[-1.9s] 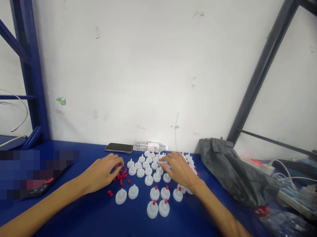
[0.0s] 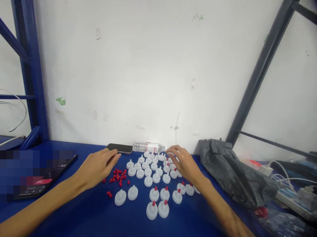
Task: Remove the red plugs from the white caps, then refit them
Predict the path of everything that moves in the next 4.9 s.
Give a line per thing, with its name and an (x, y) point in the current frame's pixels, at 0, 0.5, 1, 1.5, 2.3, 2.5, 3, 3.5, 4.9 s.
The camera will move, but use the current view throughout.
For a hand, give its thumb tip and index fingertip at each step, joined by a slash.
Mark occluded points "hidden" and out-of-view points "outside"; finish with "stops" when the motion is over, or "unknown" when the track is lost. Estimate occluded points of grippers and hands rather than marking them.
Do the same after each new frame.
white spouted cap: hidden hidden (168, 166) (156, 172) (142, 174) (172, 154) (169, 164) hidden hidden
white spouted cap: (173, 174) (173, 174) (173, 174) (173, 174) (173, 174) (173, 174) (173, 174) (174, 173) (174, 157)
left hand: (119, 155)/(113, 164) (117, 163)/(120, 166) (118, 166)/(117, 172) (125, 166)/(123, 172) (136, 171)/(130, 185) (120, 153)/(110, 166) (120, 167)/(119, 171) (121, 168)/(118, 173) (122, 161)/(115, 171)
right hand: (170, 155)/(165, 153) (164, 163)/(159, 164) (169, 163)/(169, 164) (150, 177)/(150, 163) (147, 174)/(137, 167) (170, 154)/(167, 151) (166, 164)/(166, 165) (176, 170)/(176, 172) (172, 158)/(170, 157)

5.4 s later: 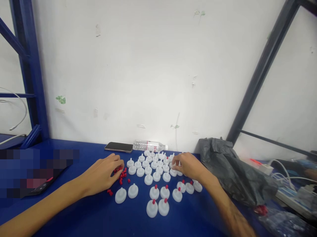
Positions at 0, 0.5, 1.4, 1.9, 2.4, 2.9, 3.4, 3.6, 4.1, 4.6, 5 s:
white spouted cap: (155, 193) (152, 189) (163, 167) (147, 189) stops
white spouted cap: (152, 209) (152, 209) (152, 209) (152, 209) (154, 182) (147, 188) (146, 183) (146, 186) (164, 161) (153, 186) (145, 202)
small red plug: (154, 201) (154, 201) (154, 201) (154, 201) (149, 180) hidden hidden hidden hidden hidden hidden
left hand: (120, 169)/(119, 173) (124, 166)/(123, 171) (124, 163)/(120, 174) (123, 166)/(124, 169) (131, 173)/(129, 179) (138, 189)/(136, 197) unknown
right hand: (172, 166)/(173, 166) (154, 187)/(153, 185) (158, 166)/(157, 165) (150, 196)/(151, 186) (151, 183)/(146, 183) (137, 201)/(142, 181) (140, 189)/(139, 177) (138, 193)/(138, 179) (161, 164)/(159, 160) (148, 191)/(148, 188) (140, 206)/(142, 202)

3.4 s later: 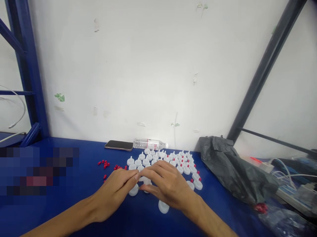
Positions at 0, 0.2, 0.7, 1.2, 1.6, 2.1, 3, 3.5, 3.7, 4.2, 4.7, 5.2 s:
white spouted cap: (146, 181) (146, 184) (164, 159) (153, 183) (145, 200) (144, 206) stops
white spouted cap: (163, 206) (163, 206) (163, 206) (163, 206) (163, 206) (163, 205) (152, 195) (148, 182) (157, 163) (164, 167) (157, 181) (156, 185)
small red plug: (166, 198) (166, 198) (166, 198) (166, 198) (166, 198) (166, 199) (144, 194) hidden hidden hidden hidden hidden
right hand: (140, 187)/(139, 175) (138, 191)/(138, 177) (161, 162)/(159, 158) (148, 189)/(148, 186) (140, 204)/(143, 200) (169, 210)/(164, 204) (139, 203)/(146, 180) (139, 195)/(139, 178) (156, 169)/(151, 162) (160, 168)/(160, 167) (156, 179)/(155, 183) (166, 200)/(164, 189)

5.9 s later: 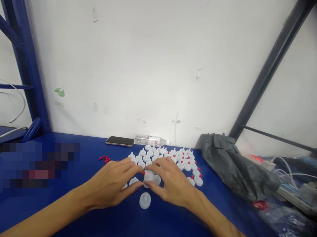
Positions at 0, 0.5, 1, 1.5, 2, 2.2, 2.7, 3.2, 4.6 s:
white spouted cap: (157, 181) (157, 181) (157, 181) (158, 188) (155, 186) stops
white spouted cap: (149, 176) (148, 179) (166, 162) (175, 197) (176, 197) (167, 193) stops
white spouted cap: (178, 189) (178, 189) (178, 189) (178, 189) (178, 189) (178, 189) (173, 164) (152, 178) (171, 182)
small red plug: (180, 182) (180, 182) (180, 182) (180, 182) (180, 182) (180, 182) (173, 161) (145, 177) hidden
left hand: (140, 181)/(141, 176) (139, 177)/(134, 185) (122, 151)/(119, 158) (123, 159)/(122, 163) (123, 159)/(122, 163) (122, 159)/(121, 162) (121, 154)/(120, 160) (142, 184)/(142, 180) (117, 157)/(117, 162)
right hand: (148, 182)/(144, 170) (145, 186)/(144, 174) (165, 164)/(162, 160) (158, 188)/(160, 186) (171, 184)/(183, 194) (171, 167)/(176, 175) (170, 165)/(171, 165) (146, 189)/(146, 170) (181, 182)/(179, 173)

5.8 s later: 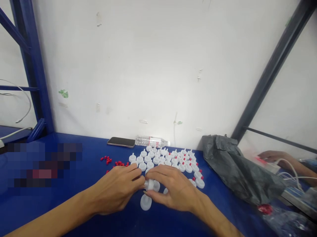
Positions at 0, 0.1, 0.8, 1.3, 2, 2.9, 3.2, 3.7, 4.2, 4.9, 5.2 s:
white spouted cap: (151, 186) (150, 185) (182, 176) (179, 181) stops
white spouted cap: (191, 185) (191, 185) (191, 185) (191, 184) (158, 173) (170, 162) (183, 158) (186, 177) stops
white spouted cap: (200, 183) (200, 183) (200, 183) (200, 183) (200, 183) (200, 183) (200, 183) (200, 183) (199, 182) (181, 160) (158, 169)
small red plug: (202, 178) (202, 178) hidden hidden hidden hidden hidden hidden (202, 178) (183, 155) (153, 168)
right hand: (147, 192)/(144, 183) (150, 188)/(147, 181) (180, 175)/(182, 174) (193, 187)/(187, 179) (157, 181)/(153, 159) (169, 166)/(164, 156) (182, 156)/(181, 155) (185, 175)/(186, 176) (203, 185)/(198, 179) (180, 160)/(180, 157) (158, 174)/(156, 165)

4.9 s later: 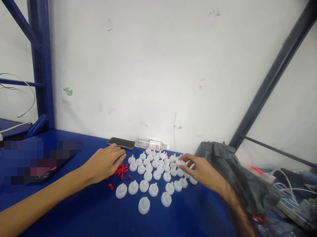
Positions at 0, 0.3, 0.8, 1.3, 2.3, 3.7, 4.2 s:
white spouted cap: (182, 165) (159, 172) (151, 186) (172, 165) (190, 191) hidden hidden
white spouted cap: hidden hidden (194, 180) (194, 180) (194, 180) (162, 172) (153, 186)
small red plug: (184, 159) (155, 170) hidden hidden hidden hidden hidden
small red plug: hidden hidden (197, 175) hidden hidden (157, 170) hidden
left hand: (124, 154)/(123, 160) (138, 175)/(141, 168) (137, 186)/(137, 193) (130, 154)/(118, 167) (120, 159)/(119, 163) (138, 176)/(144, 168) (135, 188)/(136, 194)
right hand: (181, 165)/(180, 162) (158, 177)/(156, 168) (146, 195)/(144, 181) (169, 167)/(168, 161) (192, 172)/(194, 177) (163, 177)/(158, 166) (149, 198)/(148, 181)

